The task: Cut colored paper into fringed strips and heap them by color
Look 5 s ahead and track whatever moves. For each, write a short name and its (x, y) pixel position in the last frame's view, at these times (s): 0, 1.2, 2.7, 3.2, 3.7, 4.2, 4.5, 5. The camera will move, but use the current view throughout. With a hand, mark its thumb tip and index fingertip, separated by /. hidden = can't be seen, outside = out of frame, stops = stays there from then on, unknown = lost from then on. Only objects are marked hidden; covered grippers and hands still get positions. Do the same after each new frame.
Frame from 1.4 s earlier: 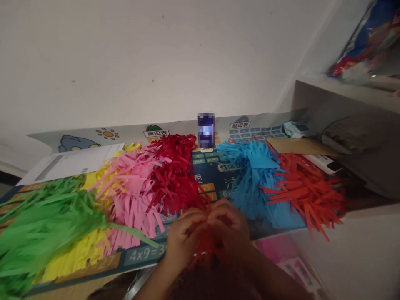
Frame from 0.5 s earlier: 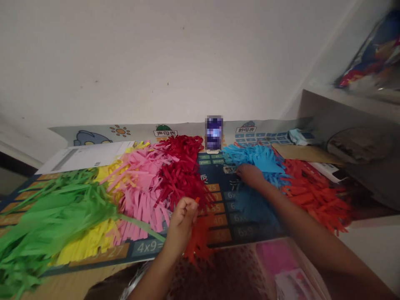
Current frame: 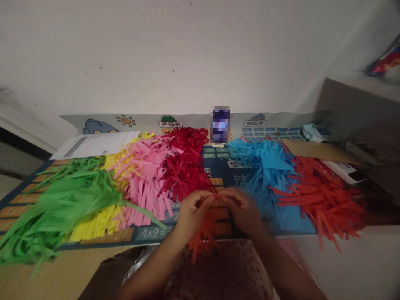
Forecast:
orange fringed paper tassel: (204, 231) (205, 228) (202, 235) (206, 228) (198, 214) (198, 219) (196, 223) (196, 227)
left hand: (213, 198)/(215, 200) (218, 210)/(223, 209) (216, 204)/(215, 207) (223, 205)/(221, 207) (208, 191)/(207, 193) (208, 194)/(209, 196) (210, 194)/(211, 196) (210, 196)/(212, 198)
right hand: (222, 197)/(218, 197) (222, 210)/(218, 208) (224, 203)/(221, 200) (224, 206)/(221, 205) (268, 258)/(269, 269) (239, 170)/(237, 169) (239, 170)/(237, 172) (218, 196)/(215, 197)

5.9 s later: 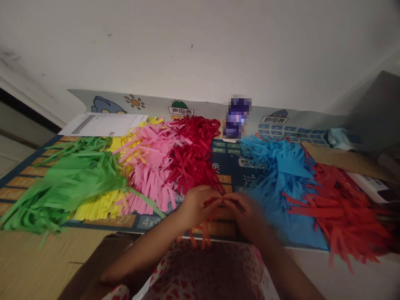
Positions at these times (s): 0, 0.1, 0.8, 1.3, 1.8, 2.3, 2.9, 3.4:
orange fringed paper tassel: (202, 232) (202, 231) (205, 230) (204, 229) (200, 222) (205, 227) (207, 219) (218, 281)
left hand: (222, 200)/(223, 201) (222, 200)/(224, 202) (225, 205)/(223, 202) (219, 198)/(219, 198) (218, 194)/(217, 193) (220, 201)/(220, 202) (220, 198)/(216, 197) (244, 273)/(243, 275)
right hand: (227, 200)/(222, 200) (225, 200)/(223, 200) (226, 201)/(223, 206) (228, 198)/(226, 200) (221, 196)/(218, 195) (226, 199)/(222, 200) (275, 251)/(269, 254) (255, 276)/(254, 283)

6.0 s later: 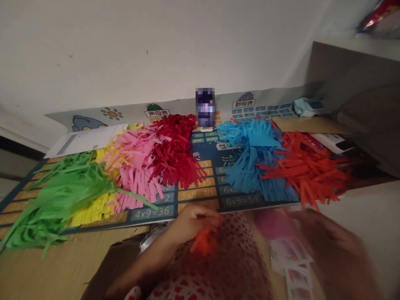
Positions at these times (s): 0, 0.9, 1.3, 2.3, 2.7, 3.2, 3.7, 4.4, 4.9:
orange fringed paper tassel: (204, 240) (203, 226) (202, 230) (209, 223) (212, 219) (171, 244) (166, 241) (192, 236) (196, 243)
thin white ribbon: hidden (216, 197) (209, 203) (220, 211) (237, 213) (221, 221) (212, 225) (205, 211) (202, 210)
left hand: (221, 225)/(223, 225) (207, 196)/(204, 194) (216, 205)/(210, 202) (220, 218)/(212, 205) (223, 216)/(216, 203) (179, 226)/(175, 222) (167, 225)/(166, 222) (200, 207)/(197, 206) (208, 216)/(199, 211)
right hand: (297, 221)/(288, 215) (220, 202)/(216, 205) (215, 206)/(215, 201) (223, 207)/(225, 214) (241, 189)/(245, 196) (225, 231)/(222, 232) (216, 230)/(217, 235) (207, 218)/(204, 229) (206, 215)/(205, 210)

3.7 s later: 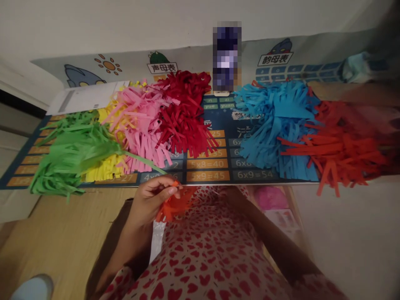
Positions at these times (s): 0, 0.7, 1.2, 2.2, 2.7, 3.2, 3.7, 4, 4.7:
orange fringed paper tassel: (174, 203) (202, 202) (204, 207) hidden hidden hidden hidden hidden hidden
thin white ribbon: (216, 193) (215, 180) (212, 177) (300, 156) (342, 145) hidden hidden hidden hidden
left hand: (175, 189)/(174, 186) (212, 175)/(207, 174) (218, 184)/(209, 179) (231, 197)/(228, 201) unknown
right hand: (219, 197)/(220, 201) (218, 186)/(213, 196) (216, 184)/(214, 178) unknown

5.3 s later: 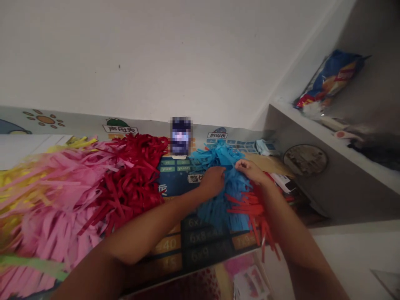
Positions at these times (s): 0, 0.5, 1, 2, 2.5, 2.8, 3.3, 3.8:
blue fringed paper sheet: (233, 177) (232, 171) (212, 185) (116, 250) (145, 233) (164, 230) (169, 232) (170, 234)
left hand: (223, 174)/(226, 170) (234, 179)/(236, 171) (233, 176)/(230, 170) (75, 295)/(74, 260) (146, 249)/(161, 226) (149, 252)/(163, 225) (172, 253)/(176, 235) (151, 239)/(150, 244)

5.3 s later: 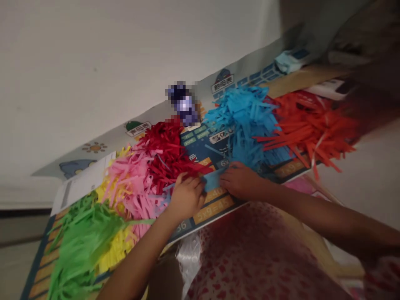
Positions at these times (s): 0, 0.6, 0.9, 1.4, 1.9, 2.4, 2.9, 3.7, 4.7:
left hand: (204, 191)/(206, 185) (203, 186)/(204, 186) (205, 188)/(205, 189) (199, 186)/(200, 190) (198, 182)/(196, 191) (197, 182)/(195, 181) (207, 188)/(204, 188) (197, 185)/(198, 187) (196, 184)/(196, 188)
right hand: (225, 186)/(223, 187) (214, 182)/(216, 184) (237, 170)/(229, 168) (223, 176)/(227, 177) (222, 175)/(229, 176) (221, 174)/(226, 173) (222, 181)/(224, 183) (225, 171)/(228, 172) (224, 171)/(229, 172)

